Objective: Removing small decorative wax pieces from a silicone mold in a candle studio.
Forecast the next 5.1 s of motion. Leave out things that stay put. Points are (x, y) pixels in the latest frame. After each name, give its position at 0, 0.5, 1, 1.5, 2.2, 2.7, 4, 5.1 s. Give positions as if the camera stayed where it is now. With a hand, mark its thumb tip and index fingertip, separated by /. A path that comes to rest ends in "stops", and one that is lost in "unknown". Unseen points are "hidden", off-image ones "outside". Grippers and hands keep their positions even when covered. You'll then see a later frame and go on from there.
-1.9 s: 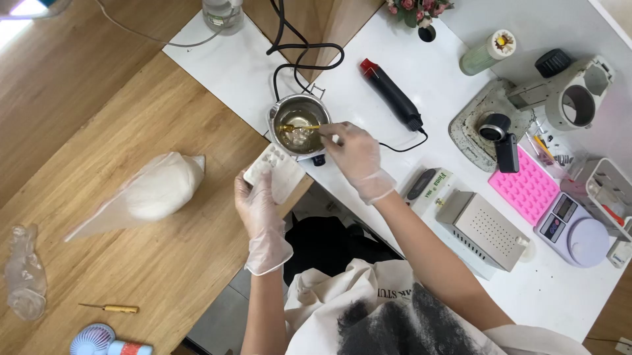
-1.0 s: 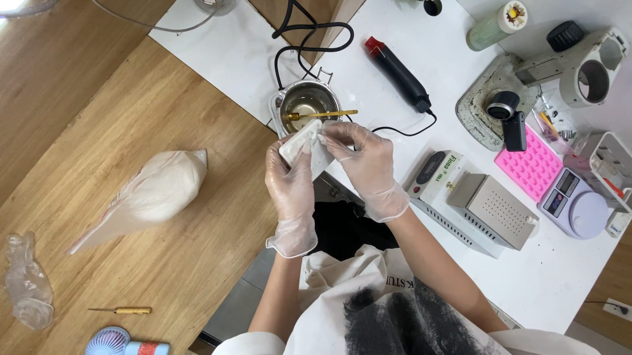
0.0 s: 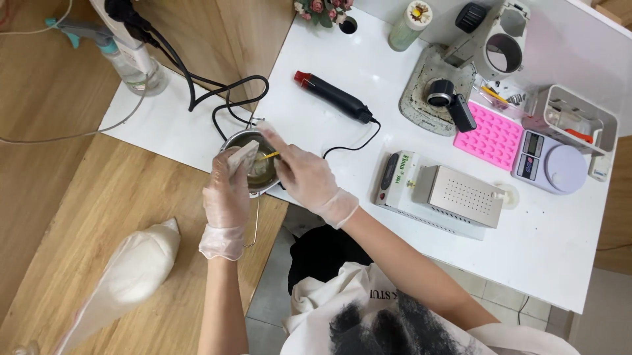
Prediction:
white silicone mold: (243, 158) (239, 157) (238, 163) (236, 162) (219, 168) (223, 173) (227, 172) (230, 171)
left hand: (242, 164)/(235, 152) (238, 164)/(231, 151) (237, 163)/(227, 155) (239, 163)/(230, 154) (209, 166)/(199, 159) (222, 172)/(212, 164) (225, 172)/(217, 166) (217, 174)/(217, 168)
right hand: (280, 167)/(267, 132) (271, 173)/(258, 139) (269, 165)/(259, 151) (268, 164)/(259, 156) (264, 168)/(263, 159) (246, 167)/(238, 153) (249, 169)/(245, 157) (255, 177)/(242, 150)

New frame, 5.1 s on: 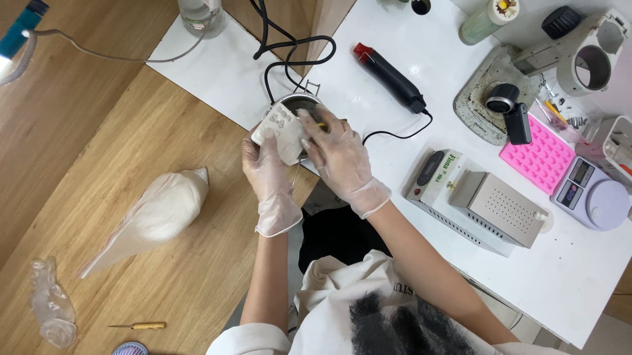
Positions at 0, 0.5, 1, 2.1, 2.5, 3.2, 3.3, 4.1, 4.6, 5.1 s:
white silicone mold: (280, 133) (276, 137) (329, 149) (590, 246) (554, 212) (571, 206) (572, 206) (598, 214) (595, 213) (569, 211)
left hand: (268, 133)/(268, 128) (262, 138)/(262, 135) (303, 148)/(299, 151) (573, 239)/(567, 222) (555, 233)/(536, 204) (577, 233)/(560, 201) (580, 236)/(563, 203) (589, 243)/(581, 215) (583, 243)/(576, 213) (587, 245)/(574, 208)
right hand: (307, 145)/(302, 113) (308, 155)/(305, 125) (359, 137)/(349, 125) (627, 246)/outside (568, 240)/(567, 216) (610, 249)/outside (602, 247)/outside (607, 247)/outside (606, 244)/outside (587, 233)/(583, 215)

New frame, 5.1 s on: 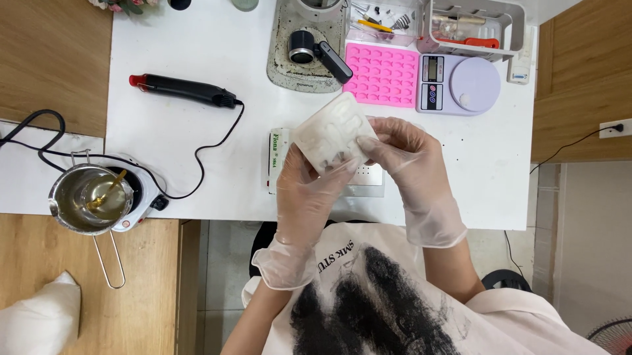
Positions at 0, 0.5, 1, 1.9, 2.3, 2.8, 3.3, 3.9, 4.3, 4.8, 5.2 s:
white silicone mold: (335, 134) (337, 133) (334, 134) (336, 133) (325, 127) (322, 128) (331, 129) (328, 127) (330, 128) (324, 131) (313, 142)
left hand: (353, 164)/(332, 130) (353, 157)/(336, 127) (350, 158)/(333, 129) (346, 162)/(331, 133) (339, 157)/(317, 128) (340, 155)/(322, 127) (347, 160)/(327, 133) (345, 155)/(328, 129) (346, 155)/(328, 128) (346, 156)/(329, 129) (330, 164)/(310, 138)
right hand: (367, 144)/(366, 125) (365, 145)/(369, 122) (364, 145)/(364, 124) (365, 143)/(368, 113) (377, 142)/(390, 116) (353, 158)/(362, 120) (358, 153)/(368, 117) (356, 153)/(366, 118) (366, 140)/(365, 121) (356, 150)/(369, 117) (355, 148)/(359, 127)

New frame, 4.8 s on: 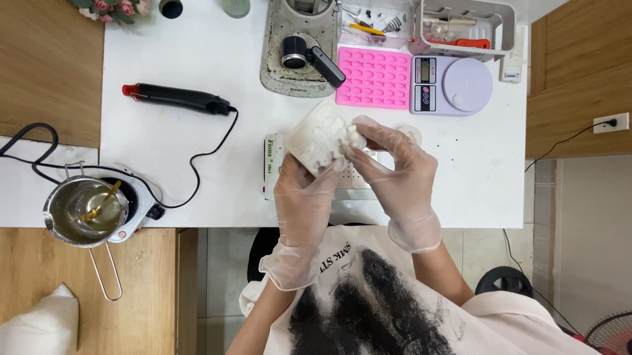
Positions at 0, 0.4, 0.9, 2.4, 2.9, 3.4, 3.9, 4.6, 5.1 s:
white silicone mold: (318, 138) (307, 149) (257, 158) (269, 161) (245, 171) (221, 176) (223, 173) (235, 171) (227, 173)
small white wax bow: (353, 138) (346, 141) (368, 160) hidden hidden hidden hidden hidden hidden
small white wax bow: hidden hidden hidden hidden hidden hidden hidden (262, 168) (293, 162)
left hand: (340, 163)/(323, 136) (324, 170)/(304, 145) (274, 174)/(256, 156) (296, 176)/(268, 151) (272, 185)/(247, 162) (244, 195)/(220, 172) (244, 190)/(222, 170) (250, 186)/(230, 170) (247, 186)/(223, 167)
right hand: (350, 157)/(362, 123) (349, 154)/(353, 133) (377, 163)/(375, 151) (316, 177)/(314, 155) (287, 186)/(282, 162) (261, 187)/(254, 157) (257, 182)/(252, 150) (267, 177)/(265, 150) (306, 153)/(292, 146)

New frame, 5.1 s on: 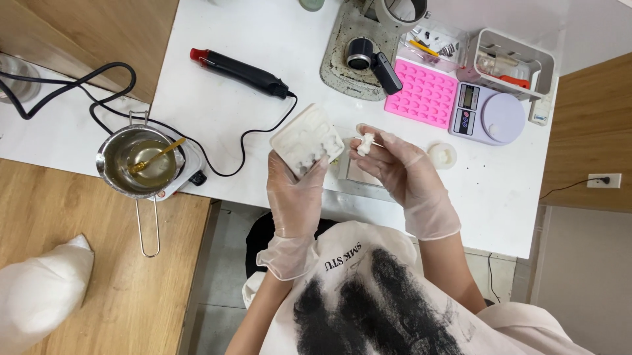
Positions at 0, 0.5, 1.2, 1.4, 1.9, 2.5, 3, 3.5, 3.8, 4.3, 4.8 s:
white silicone mold: (307, 141) (312, 145) (333, 153) (333, 155) (376, 156) (399, 156) (364, 146) (333, 141) stops
small white wax bow: (365, 144) (382, 138) (442, 123) (447, 122) (449, 130) (426, 160) (413, 150) (400, 150) (384, 143) (383, 142) (387, 139)
left hand: (325, 157)/(303, 135) (331, 160)/(304, 139) (353, 168)/(323, 147) (355, 171)/(324, 150) (401, 175)/(367, 146) (427, 179)/(389, 149) (396, 172)/(356, 142) (358, 166)/(326, 139) (354, 162)/(328, 134) (360, 159)/(337, 132) (356, 159)/(328, 132)
right hand: (385, 137)/(365, 130) (416, 139)/(384, 126) (465, 137)/(449, 110) (470, 137)/(453, 110) (474, 139)/(453, 116) (447, 157)/(422, 141) (422, 159)/(416, 131) (405, 159)/(403, 134) (402, 155)/(390, 131) (396, 151)/(390, 128) (397, 149)/(393, 126)

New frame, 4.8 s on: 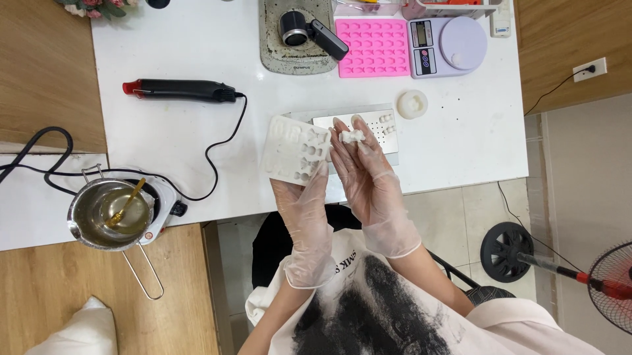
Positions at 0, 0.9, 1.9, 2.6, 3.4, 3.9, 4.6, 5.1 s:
white silicone mold: (295, 151) (300, 147) (332, 153) (329, 153) (307, 153) (276, 166) (122, 282) (82, 296)
small white wax bow: (352, 136) (361, 135) (373, 139) (375, 144) (372, 143) (344, 147) (225, 189) (164, 200)
left hand: (324, 168)/(288, 144) (329, 162)/(294, 141) (364, 168)/(325, 145) (363, 170)/(323, 149) (341, 171)/(297, 151) (311, 181)/(262, 162) (166, 277)/(106, 286) (123, 293)/(67, 301)
right hand: (364, 146)/(356, 120) (368, 139)/(362, 117) (381, 140)/(373, 120) (386, 146)/(374, 124) (380, 148)/(371, 123) (374, 146)/(346, 127) (255, 164)/(218, 172) (164, 196)/(153, 186)

